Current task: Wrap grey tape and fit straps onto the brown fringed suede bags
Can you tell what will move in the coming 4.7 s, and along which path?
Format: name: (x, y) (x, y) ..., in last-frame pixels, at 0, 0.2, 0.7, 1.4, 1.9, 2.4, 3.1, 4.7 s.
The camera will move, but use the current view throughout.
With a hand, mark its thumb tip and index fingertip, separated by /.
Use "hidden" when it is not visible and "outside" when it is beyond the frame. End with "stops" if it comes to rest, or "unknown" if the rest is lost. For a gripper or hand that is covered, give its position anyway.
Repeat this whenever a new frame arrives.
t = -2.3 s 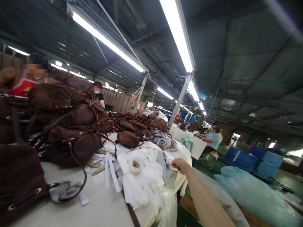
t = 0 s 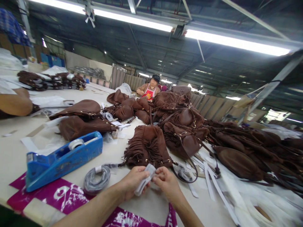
white translucent wrapping sleeve: (146, 178) (146, 180) (142, 182) (153, 186) (159, 172) (159, 172) (159, 172) (171, 163)
left hand: (152, 175)/(151, 178) (153, 174)/(153, 176) (154, 177)/(149, 172) (142, 171)/(142, 177) (141, 161)/(140, 158) (136, 162)/(138, 165) (136, 165)/(140, 163) (135, 163)/(139, 163)
right hand: (152, 179)/(156, 175) (150, 176)/(153, 177) (150, 174)/(149, 175) (155, 175)/(157, 184) (167, 169)/(160, 164) (169, 162)/(166, 165) (171, 162)/(167, 165) (152, 169)/(149, 165)

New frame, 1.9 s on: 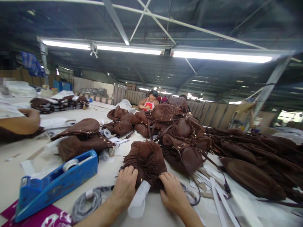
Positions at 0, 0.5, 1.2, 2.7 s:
white translucent wrapping sleeve: (139, 199) (139, 199) (139, 199) (152, 181)
left hand: (137, 180)/(137, 177) (132, 182)/(134, 185) (132, 186)/(136, 183) (131, 183)/(135, 183)
right hand: (166, 189)/(159, 184) (169, 181)/(166, 185) (171, 181)/(167, 185) (149, 190)/(146, 185)

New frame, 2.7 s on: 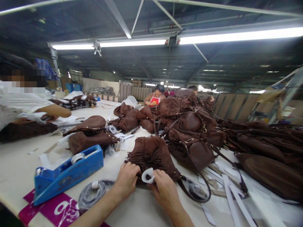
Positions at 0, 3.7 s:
left hand: (135, 177)/(139, 177) (120, 178)/(132, 167)
right hand: (153, 185)/(149, 179) (195, 172)/(186, 163)

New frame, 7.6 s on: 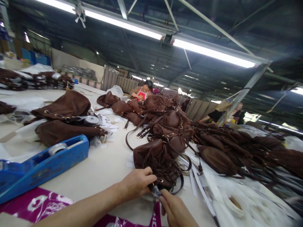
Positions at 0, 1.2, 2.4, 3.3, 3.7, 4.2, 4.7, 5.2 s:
brown fringed suede bag: (156, 164) (144, 145) stops
long strap in grey wrapping: (156, 192) outside (141, 173) (146, 195) (147, 184) (150, 176) stops
left hand: (150, 190)/(155, 184) (119, 143)/(119, 148) (175, 223)/(182, 203) outside (180, 222)/(176, 223) (182, 226)/outside outside outside
right hand: (159, 196)/(162, 209) outside (192, 222)/(187, 222) (200, 217)/outside outside outside outside outside

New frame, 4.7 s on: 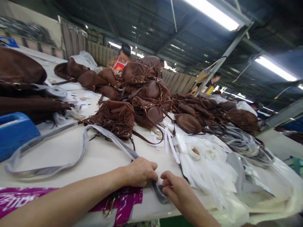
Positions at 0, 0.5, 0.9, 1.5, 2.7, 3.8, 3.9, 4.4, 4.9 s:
long strap in grey wrapping: (124, 148) (124, 148) (123, 149) (119, 148) (118, 164) (116, 165) (114, 162) (159, 180) (159, 180)
left hand: (149, 179)/(153, 183) (150, 181)/(155, 180) (152, 183)/(152, 183) (155, 187)/(162, 178) (151, 180)/(158, 175) (155, 184)/(157, 184) (153, 185)/(154, 186) (151, 179)/(155, 181) (154, 181)/(156, 182)
right hand: (168, 191)/(160, 184) (159, 188)/(159, 195) (160, 187)/(160, 196) (162, 191)/(161, 186) (161, 177)/(162, 185) (162, 186)/(159, 191) (164, 187)/(161, 194) (165, 185)/(164, 190) (167, 186)/(164, 189)

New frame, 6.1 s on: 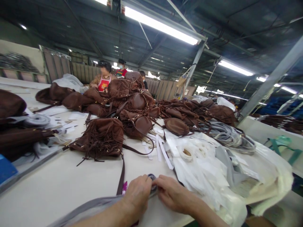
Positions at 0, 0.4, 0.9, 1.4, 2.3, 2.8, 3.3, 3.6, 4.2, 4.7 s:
left hand: (145, 191)/(150, 189) (148, 191)/(147, 189) (149, 191)/(153, 191) (147, 195)/(152, 189) (149, 190)/(151, 192) (146, 197)/(149, 197) (148, 195)/(152, 196) (147, 193)/(150, 194) (148, 193)/(151, 192) (148, 195)/(151, 190)
right hand: (160, 193)/(154, 190) (156, 191)/(155, 193) (155, 180)/(153, 186) (161, 190)/(153, 192) (161, 193)/(159, 196) (160, 194)/(159, 196) (161, 194)/(159, 193) (161, 194)/(160, 196) (160, 194)/(158, 190) (159, 194)/(158, 193)

